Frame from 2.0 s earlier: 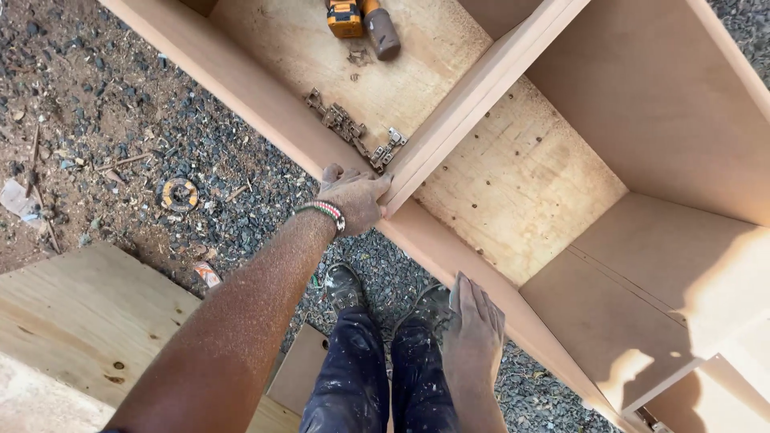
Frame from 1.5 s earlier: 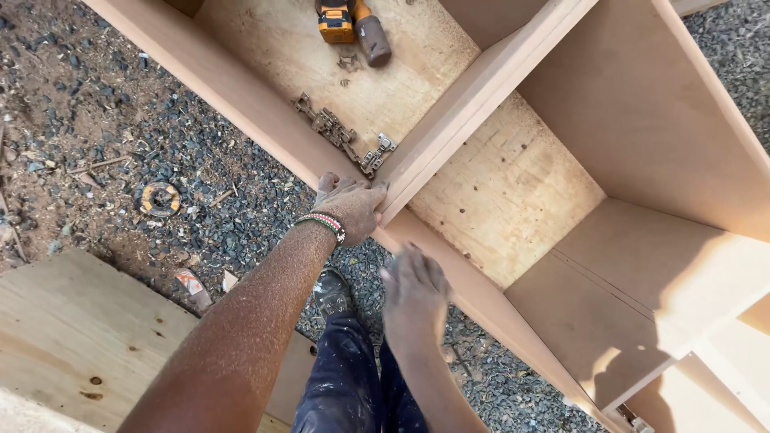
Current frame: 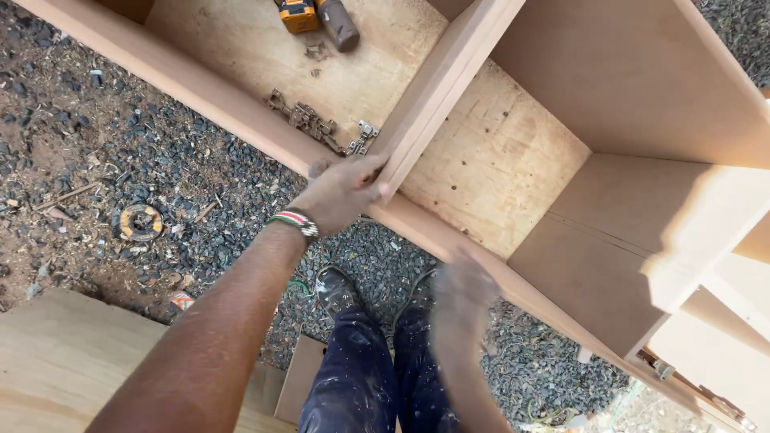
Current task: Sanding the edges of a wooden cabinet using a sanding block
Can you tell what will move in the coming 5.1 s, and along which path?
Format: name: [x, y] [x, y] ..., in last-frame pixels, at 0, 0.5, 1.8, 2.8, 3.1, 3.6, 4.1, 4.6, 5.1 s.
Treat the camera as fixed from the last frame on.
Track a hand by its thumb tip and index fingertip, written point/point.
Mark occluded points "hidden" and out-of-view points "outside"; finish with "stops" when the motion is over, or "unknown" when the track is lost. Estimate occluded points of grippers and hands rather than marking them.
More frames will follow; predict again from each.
sanding block with grey sandpaper and teal core: [463, 284] [410, 233] [544, 318] [508, 288] [548, 298] [538, 293] [482, 264] [313, 157] [368, 218]
left hand: [383, 186]/[376, 175] [368, 193]/[343, 178] [421, 234]/[396, 168] [455, 243]/[437, 203] [423, 276]/[410, 244] [385, 265]/[418, 238] [356, 246]/[395, 222] [349, 244]/[396, 222] [324, 230]/[368, 203]
right hand: [475, 287]/[468, 267] [398, 246]/[409, 215] [521, 331]/[524, 304] [522, 274]/[507, 260] [536, 284]/[521, 281] [522, 290]/[535, 256] [445, 257]/[475, 222] [291, 175]/[289, 138] [334, 195]/[346, 152]

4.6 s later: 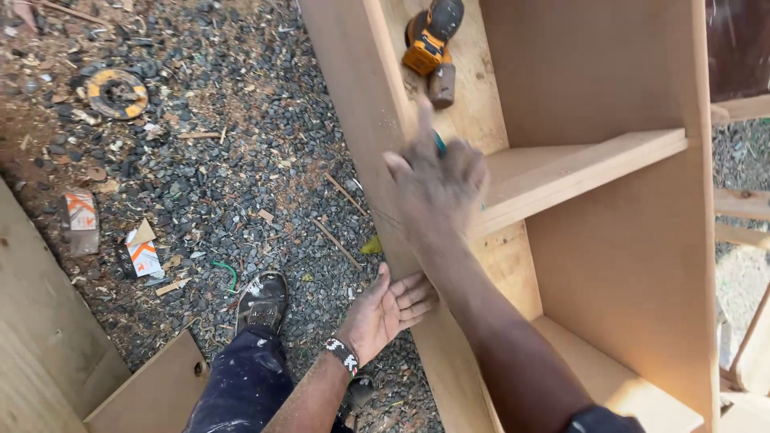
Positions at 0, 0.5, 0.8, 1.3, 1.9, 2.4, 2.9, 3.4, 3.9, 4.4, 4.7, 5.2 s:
sanding block with grey sandpaper and teal core: [427, 162] [431, 252] [401, 198] [447, 287] [443, 231] [455, 212] [475, 328] [463, 327] [419, 260] [461, 290] [504, 403] [498, 412]
left hand: [379, 265]/[425, 273] [368, 235]/[410, 238] [379, 219]/[371, 194] [477, 296]/[431, 276] [463, 203]/[400, 182] [470, 194]/[406, 175] [498, 306]/[432, 288] [492, 326]/[433, 300] [448, 283]/[413, 263] [478, 319]/[475, 274] [506, 409]/[514, 379] [501, 415]/[503, 391]
right hand: [393, 164]/[418, 132] [410, 209]/[450, 180] [390, 154]/[417, 118] [488, 300]/[481, 299] [494, 292]/[486, 291] [493, 307]/[486, 296] [492, 343]/[486, 331] [512, 404]/[507, 402] [506, 405]/[500, 399] [515, 404]/[507, 396] [529, 409]/[526, 396] [530, 426]/[534, 412]

